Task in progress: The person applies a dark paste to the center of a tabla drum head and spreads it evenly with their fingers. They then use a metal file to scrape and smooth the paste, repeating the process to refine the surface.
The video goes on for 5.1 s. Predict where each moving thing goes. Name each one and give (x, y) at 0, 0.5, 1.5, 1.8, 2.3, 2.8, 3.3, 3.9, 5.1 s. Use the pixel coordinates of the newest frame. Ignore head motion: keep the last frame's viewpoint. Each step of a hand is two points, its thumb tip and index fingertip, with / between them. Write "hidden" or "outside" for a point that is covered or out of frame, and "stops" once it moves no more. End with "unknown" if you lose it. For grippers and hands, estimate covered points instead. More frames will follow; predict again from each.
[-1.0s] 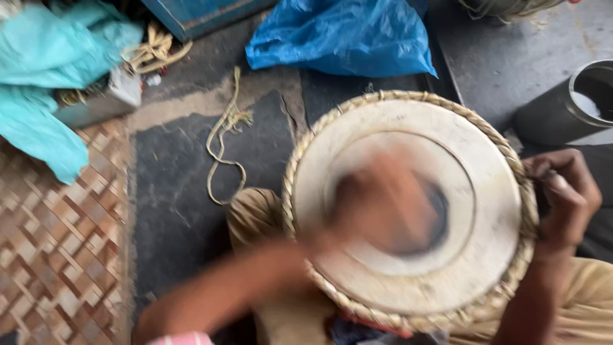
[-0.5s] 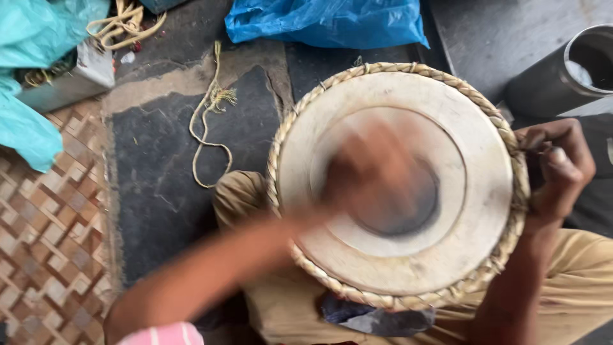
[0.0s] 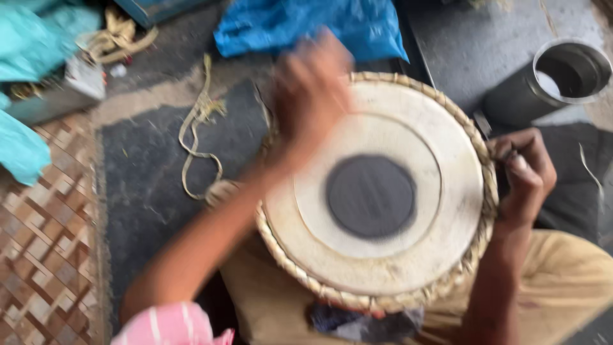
tabla drum with cream head and black center: (376, 192) (373, 193) (372, 188) (369, 185) (366, 190) (382, 179) (374, 182) (390, 191) (408, 189)
left hand: (355, 87)/(353, 80) (424, 165)/(425, 160) (413, 143)/(413, 138) (414, 140)/(413, 135) (408, 171)/(406, 165) (373, 89)/(369, 84) (401, 158)/(398, 152) (358, 269)/(326, 261) (364, 269)/(352, 224)
right hand: (523, 157)/(505, 152) (520, 160)/(499, 158) (519, 162)/(501, 157) (506, 155)/(495, 157) (499, 169)/(483, 168) (517, 158)/(500, 157) (512, 162)/(496, 162) (426, 291)/(429, 263) unknown

